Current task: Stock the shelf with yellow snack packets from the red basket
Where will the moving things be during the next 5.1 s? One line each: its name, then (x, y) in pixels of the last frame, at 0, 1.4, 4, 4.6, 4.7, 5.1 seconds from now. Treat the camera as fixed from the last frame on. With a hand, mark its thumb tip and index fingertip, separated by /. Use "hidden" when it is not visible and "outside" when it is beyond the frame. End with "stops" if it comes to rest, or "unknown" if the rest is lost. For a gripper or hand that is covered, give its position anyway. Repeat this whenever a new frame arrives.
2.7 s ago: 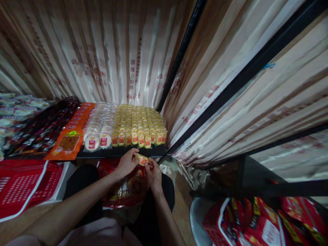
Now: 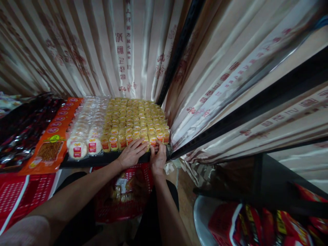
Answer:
yellow snack packet: hidden hidden hidden (121, 178) (122, 179) (122, 164)
left hand: (139, 154)/(149, 148) (141, 156)/(148, 151) (120, 178)/(122, 179) (118, 184)/(122, 184) (119, 184)/(123, 184) (119, 171)/(121, 166)
right hand: (154, 146)/(156, 141) (154, 147)/(156, 141) (124, 173)/(124, 169) (122, 183)/(122, 180) (123, 183)/(123, 179) (124, 170)/(126, 162)

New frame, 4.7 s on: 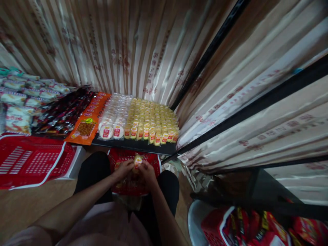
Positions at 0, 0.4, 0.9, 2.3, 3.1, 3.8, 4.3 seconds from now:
yellow snack packet: (137, 161) (141, 149) (143, 138) (147, 137) stops
left hand: (135, 164)/(137, 166) (138, 153)/(139, 151) (142, 142)/(141, 139) (146, 139)/(143, 135) (145, 138)/(144, 138) (146, 136)/(144, 138) (144, 138)/(145, 138)
right hand: (139, 164)/(138, 162) (143, 153)/(143, 148) (149, 145)/(148, 135) (151, 146)/(151, 138) (148, 145)/(148, 137) stops

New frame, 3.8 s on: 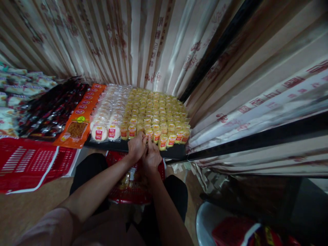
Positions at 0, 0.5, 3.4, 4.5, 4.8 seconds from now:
yellow snack packet: hidden hidden hidden (136, 147) (137, 139)
left hand: (146, 137)/(144, 139) (143, 141)/(145, 140) (123, 166)/(124, 164) (133, 153)/(134, 149) (135, 144)/(134, 140)

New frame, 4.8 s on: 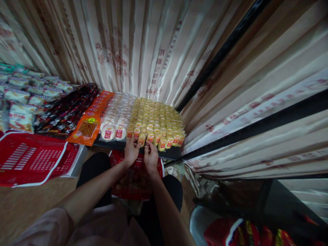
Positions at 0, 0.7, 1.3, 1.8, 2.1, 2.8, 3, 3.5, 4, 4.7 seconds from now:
left hand: (140, 144)/(139, 140) (142, 141)/(140, 137) (143, 139)/(141, 134) (143, 137)/(142, 134) (143, 137)/(142, 135) (142, 140)/(141, 137) (141, 140)/(141, 137) (144, 140)/(142, 138) stops
right hand: (148, 146)/(146, 141) (149, 147)/(148, 140) (148, 148)/(148, 138) (147, 148)/(145, 137) (147, 148)/(146, 137) (149, 149)/(150, 140) (150, 148)/(153, 139) (150, 150)/(152, 139) (149, 149)/(153, 139) (152, 151)/(149, 144)

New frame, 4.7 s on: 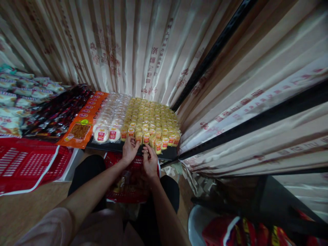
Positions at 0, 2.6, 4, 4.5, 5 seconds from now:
yellow snack packet: hidden hidden (158, 160) (164, 167) (166, 154)
left hand: (138, 142)/(135, 140) (125, 169)/(124, 171) (156, 163)/(152, 156) (160, 168)/(160, 160) (161, 152)/(160, 144)

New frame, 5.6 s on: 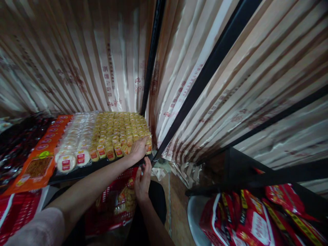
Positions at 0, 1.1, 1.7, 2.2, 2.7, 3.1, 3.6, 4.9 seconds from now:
left hand: (148, 145)/(150, 139) (150, 146)/(153, 143) (150, 159)/(154, 148) (149, 157)/(153, 149) (140, 170)/(145, 170) (125, 167)/(131, 163) (130, 159)/(130, 154) (143, 146)/(142, 145)
right hand: (142, 168)/(145, 157) (143, 156)/(149, 147) (145, 154)/(143, 147) (145, 156)/(141, 149) (132, 177)/(130, 170) (134, 170)/(135, 165) (140, 155)/(141, 148) (144, 157)/(148, 149)

